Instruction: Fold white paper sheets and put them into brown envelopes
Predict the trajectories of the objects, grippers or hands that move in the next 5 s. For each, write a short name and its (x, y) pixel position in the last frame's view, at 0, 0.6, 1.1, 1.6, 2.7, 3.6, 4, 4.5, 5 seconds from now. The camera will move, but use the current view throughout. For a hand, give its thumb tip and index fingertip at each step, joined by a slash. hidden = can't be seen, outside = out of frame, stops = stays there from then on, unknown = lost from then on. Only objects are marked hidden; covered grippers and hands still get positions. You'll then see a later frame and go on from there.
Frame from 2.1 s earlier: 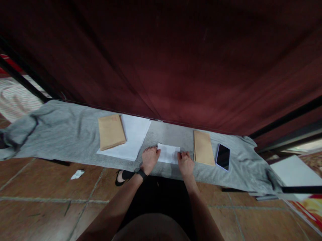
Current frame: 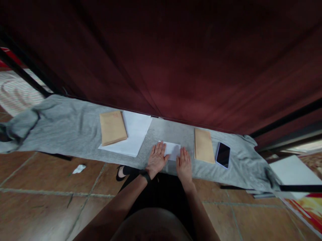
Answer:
folded white paper sheet: (169, 151) (169, 151) (169, 152) (169, 151) (168, 151) (168, 152) (166, 144) (176, 146) (167, 148)
left hand: (168, 155)/(165, 145) (165, 156)/(166, 147) (155, 155)/(155, 145) (170, 156)/(171, 147) (160, 152)/(160, 143) (160, 150)/(160, 149) (159, 145)/(159, 147) (162, 147)/(160, 144) (158, 150)/(156, 140)
right hand: (178, 159)/(180, 149) (171, 164)/(173, 154) (176, 166)/(178, 156) (176, 164)/(178, 154) (175, 155)/(179, 147) (178, 156)/(181, 148) (176, 157)/(181, 147) (183, 151)/(176, 145) unknown

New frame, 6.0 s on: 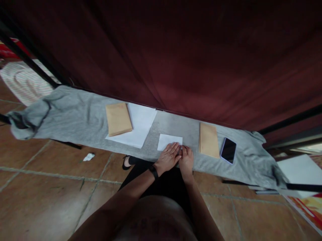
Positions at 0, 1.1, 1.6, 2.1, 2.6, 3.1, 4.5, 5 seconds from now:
left hand: (180, 157)/(181, 148) (167, 157)/(165, 145) (165, 155)/(166, 144) (181, 153)/(181, 144) (172, 147)/(170, 137) (167, 147)/(168, 138) (181, 154)/(182, 146) (181, 148)/(181, 140)
right hand: (182, 152)/(181, 146) (171, 151)/(170, 143) (173, 154)/(176, 145) (178, 157)/(177, 146) (178, 155)/(178, 145) (170, 148)/(170, 141) (179, 158)/(177, 151) (178, 158)/(178, 151)

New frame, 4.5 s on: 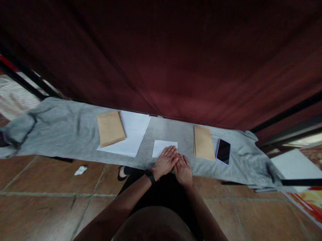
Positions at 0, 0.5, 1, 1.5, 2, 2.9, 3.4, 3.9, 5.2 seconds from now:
left hand: (177, 160)/(178, 151) (177, 153)/(176, 145) (169, 163)/(169, 152) (162, 163)/(160, 151) (169, 170)/(170, 158) (169, 171)/(169, 162) (170, 171)/(170, 160) (172, 162)/(173, 153) (180, 156)/(181, 148)
right hand: (175, 164)/(173, 156) (174, 164)/(173, 156) (174, 164)/(172, 155) (177, 168)/(176, 158) (176, 159)/(174, 152) (164, 158)/(159, 152) (167, 150)/(166, 142) (173, 165)/(171, 155) (174, 165)/(172, 158)

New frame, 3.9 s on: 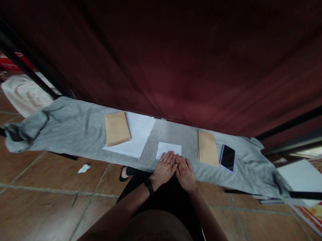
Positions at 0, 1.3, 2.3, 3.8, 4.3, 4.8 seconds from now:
folded white paper sheet: (169, 152) (169, 152) (169, 153) (170, 152) (174, 146) (173, 154)
left hand: (176, 165)/(176, 156) (184, 160)/(185, 152) (167, 159)/(165, 148) (167, 159)/(165, 149) (171, 154)/(172, 145) (163, 152)/(163, 149)
right hand: (176, 168)/(175, 158) (177, 169)/(176, 161) (178, 170)/(179, 160) (181, 155)/(180, 156) (178, 155)/(177, 150) (181, 157)/(180, 154)

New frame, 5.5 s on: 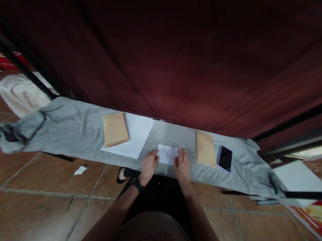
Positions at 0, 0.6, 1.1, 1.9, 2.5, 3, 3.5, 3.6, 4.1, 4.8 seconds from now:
left hand: (156, 157)/(158, 151) (177, 162)/(176, 152) (164, 158)/(162, 148) (164, 159)/(162, 149) (168, 161)/(168, 151) (173, 161)/(175, 153) (170, 159)/(169, 149) (170, 160)/(168, 148) (170, 160)/(168, 149) (167, 159)/(164, 148)
right hand: (177, 159)/(178, 150) (173, 167)/(170, 156) (172, 165)/(175, 156) (171, 159)/(174, 150) (176, 163)/(180, 154) (176, 163)/(179, 154) (176, 163)/(180, 154) (176, 163)/(180, 154) (168, 168)/(170, 157) (175, 171)/(179, 160)

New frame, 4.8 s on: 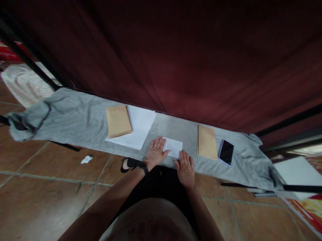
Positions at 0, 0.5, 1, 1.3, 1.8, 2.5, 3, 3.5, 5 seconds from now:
left hand: (169, 151)/(166, 140) (163, 158)/(167, 149) (164, 161)/(168, 152) (164, 162)/(165, 153) (164, 161)/(165, 154) (168, 156)/(168, 148) (175, 151)/(173, 141) (167, 149)/(165, 139) (164, 151)/(164, 142)
right hand: (177, 162)/(180, 152) (171, 158)/(172, 148) (175, 151)/(177, 142) (164, 152)/(161, 145) (162, 147)/(164, 139) (176, 155)/(180, 146) (177, 154)/(180, 146) (176, 154)/(178, 145) (175, 163)/(179, 153)

